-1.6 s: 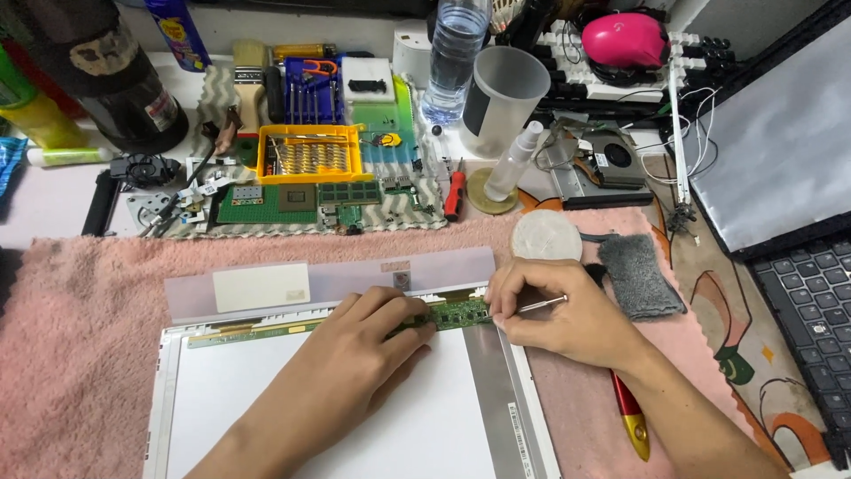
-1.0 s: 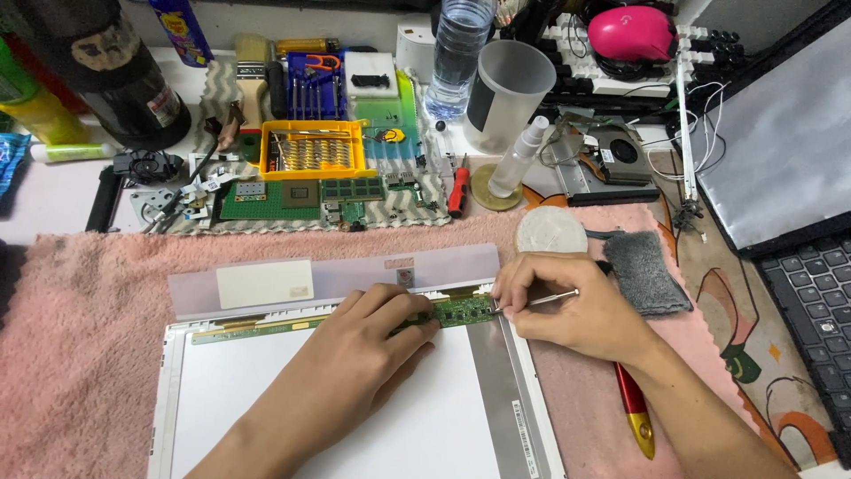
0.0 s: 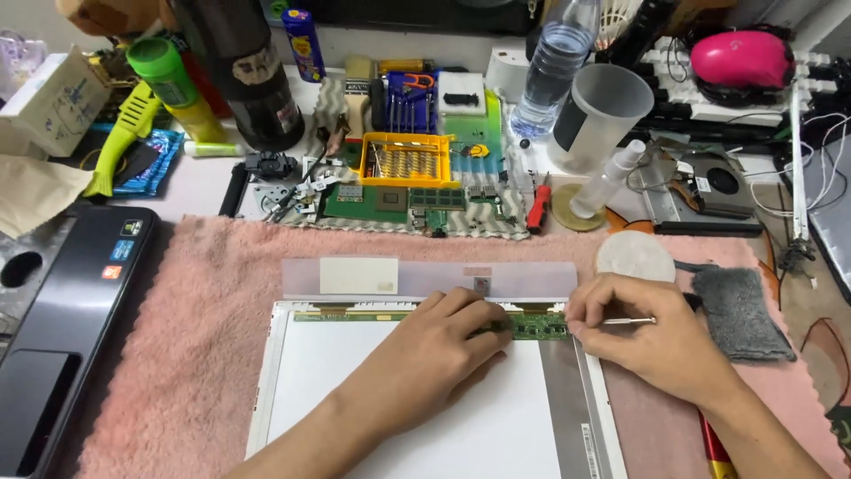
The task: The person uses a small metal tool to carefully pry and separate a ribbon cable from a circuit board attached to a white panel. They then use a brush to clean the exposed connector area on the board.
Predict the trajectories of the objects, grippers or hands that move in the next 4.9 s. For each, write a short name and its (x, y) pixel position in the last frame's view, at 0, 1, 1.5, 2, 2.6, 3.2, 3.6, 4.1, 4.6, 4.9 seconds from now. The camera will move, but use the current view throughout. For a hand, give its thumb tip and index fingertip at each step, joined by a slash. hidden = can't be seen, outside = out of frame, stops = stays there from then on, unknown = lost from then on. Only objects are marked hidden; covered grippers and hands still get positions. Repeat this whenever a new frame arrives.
small thin metal pry tool: (617, 321) (675, 320) (698, 386) (714, 438) stops
red and gold handled brush: (711, 442) (711, 442) (711, 442) (711, 442) outside outside outside (823, 424) (829, 432) outside
long green circuit board strip: (415, 319) (415, 319) (430, 319) (432, 326) (431, 317) (431, 322) (429, 313) (431, 297) stops
left hand: (502, 353)/(507, 337) (486, 347)/(505, 330) (473, 345)/(527, 316) (500, 342)/(554, 327) (469, 330)/(495, 329) (493, 335)/(498, 327) (485, 327)/(505, 308) (462, 312)/(488, 301) (476, 316)/(488, 297) (478, 317)/(490, 298)
right hand: (576, 329)/(596, 332) (597, 305)/(597, 289) (646, 359)/(648, 345) (751, 425)/(695, 385) (766, 398)/(738, 354) (719, 360)/(718, 355) (648, 364)/(638, 334) (597, 350)/(586, 326) (599, 346)/(587, 330) (593, 355)/(594, 337)

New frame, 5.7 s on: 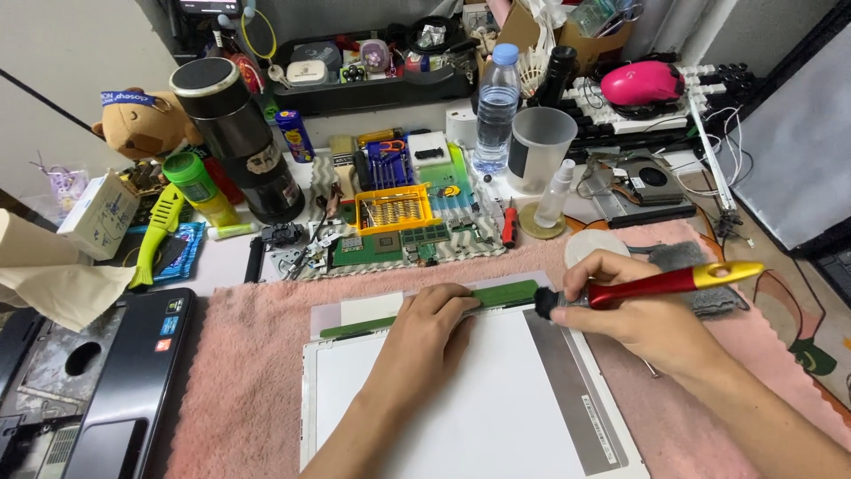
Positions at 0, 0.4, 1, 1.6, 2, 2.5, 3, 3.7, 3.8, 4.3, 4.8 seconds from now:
red and gold handled brush: (649, 286) (652, 275) (642, 221) (576, 274) (576, 272) (569, 283) (558, 282) (553, 280) (553, 292) (541, 284) (538, 284)
long green circuit board strip: (425, 311) (429, 310) (426, 322) (431, 331) (429, 331) (413, 337) stops
left hand: (468, 320)/(478, 305) (471, 319)/(480, 303) (484, 324)/(489, 298) (487, 328)/(482, 321) (497, 344)/(485, 329) (489, 335)/(481, 337) stops
right hand: (554, 316)/(573, 299) (565, 279)/(556, 262) (569, 255)/(563, 245) (541, 291)/(552, 320) (539, 297)/(539, 318) (531, 301)/(547, 329) (525, 300)/(532, 320) (514, 315)/(508, 327) (507, 310)/(520, 345) (504, 310)/(498, 323) (503, 309)/(508, 328)

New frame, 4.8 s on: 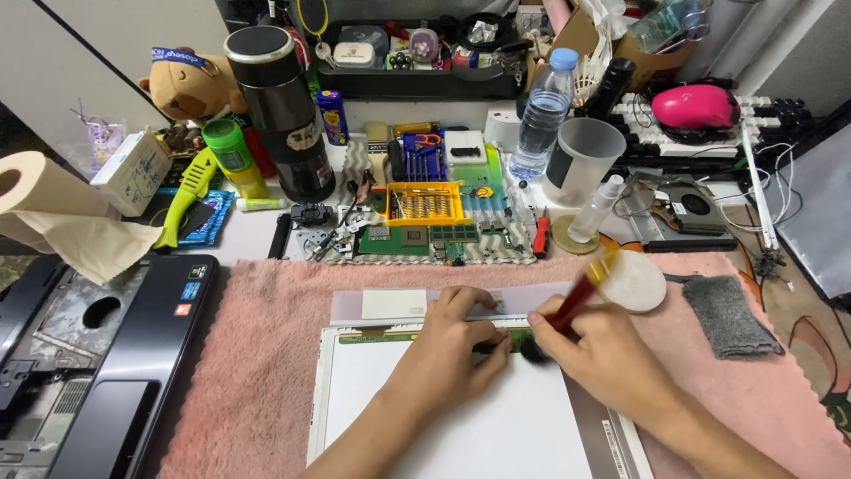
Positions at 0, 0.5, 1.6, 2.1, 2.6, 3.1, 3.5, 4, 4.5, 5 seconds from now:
red and gold handled brush: (573, 301) (566, 307) (527, 309) (506, 295) (499, 313) (527, 304) (511, 262) (341, 313) (393, 293) (371, 298)
left hand: (509, 346)/(504, 343) (485, 376)/(489, 342) (463, 386)/(463, 359) (463, 390)/(463, 328) (465, 383)/(446, 310) (465, 383)/(447, 310) (549, 401)/(473, 333) (556, 412)/(494, 328) (543, 410)/(499, 335) (533, 412)/(478, 334)
right hand: (534, 322)/(535, 342) (522, 318)/(512, 337) (485, 319)/(478, 321) (470, 329)/(476, 348) (458, 328)/(450, 322) (490, 325)/(488, 340) (445, 300)/(444, 281) (305, 350)/(311, 348) (365, 329)/(384, 335) (343, 335)/(358, 342)

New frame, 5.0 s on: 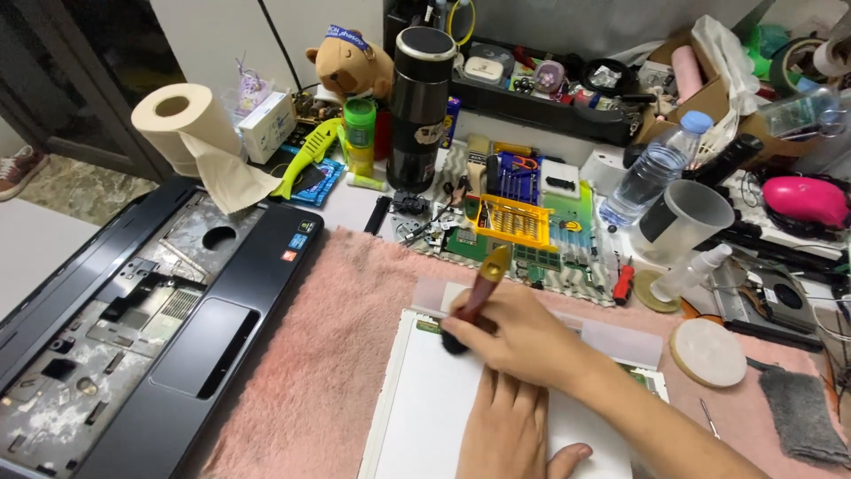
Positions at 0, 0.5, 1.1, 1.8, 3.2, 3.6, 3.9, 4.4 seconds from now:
red and gold handled brush: (476, 298) (473, 298) (504, 313) (592, 331) (608, 345) (617, 345) (638, 360) (672, 366)
left hand: (586, 454)/(544, 362) (592, 449)/(537, 366) (462, 371)/(458, 343) (451, 367)/(458, 340) (535, 397)/(514, 344) (535, 411)/(537, 349) stops
right hand: (444, 324)/(452, 334) (446, 328)/(462, 346) (473, 331)/(485, 347) (549, 357)/(545, 367) (567, 358)/(553, 362) (575, 356)/(567, 358) (600, 375)/(589, 388) (630, 365)/(613, 363)

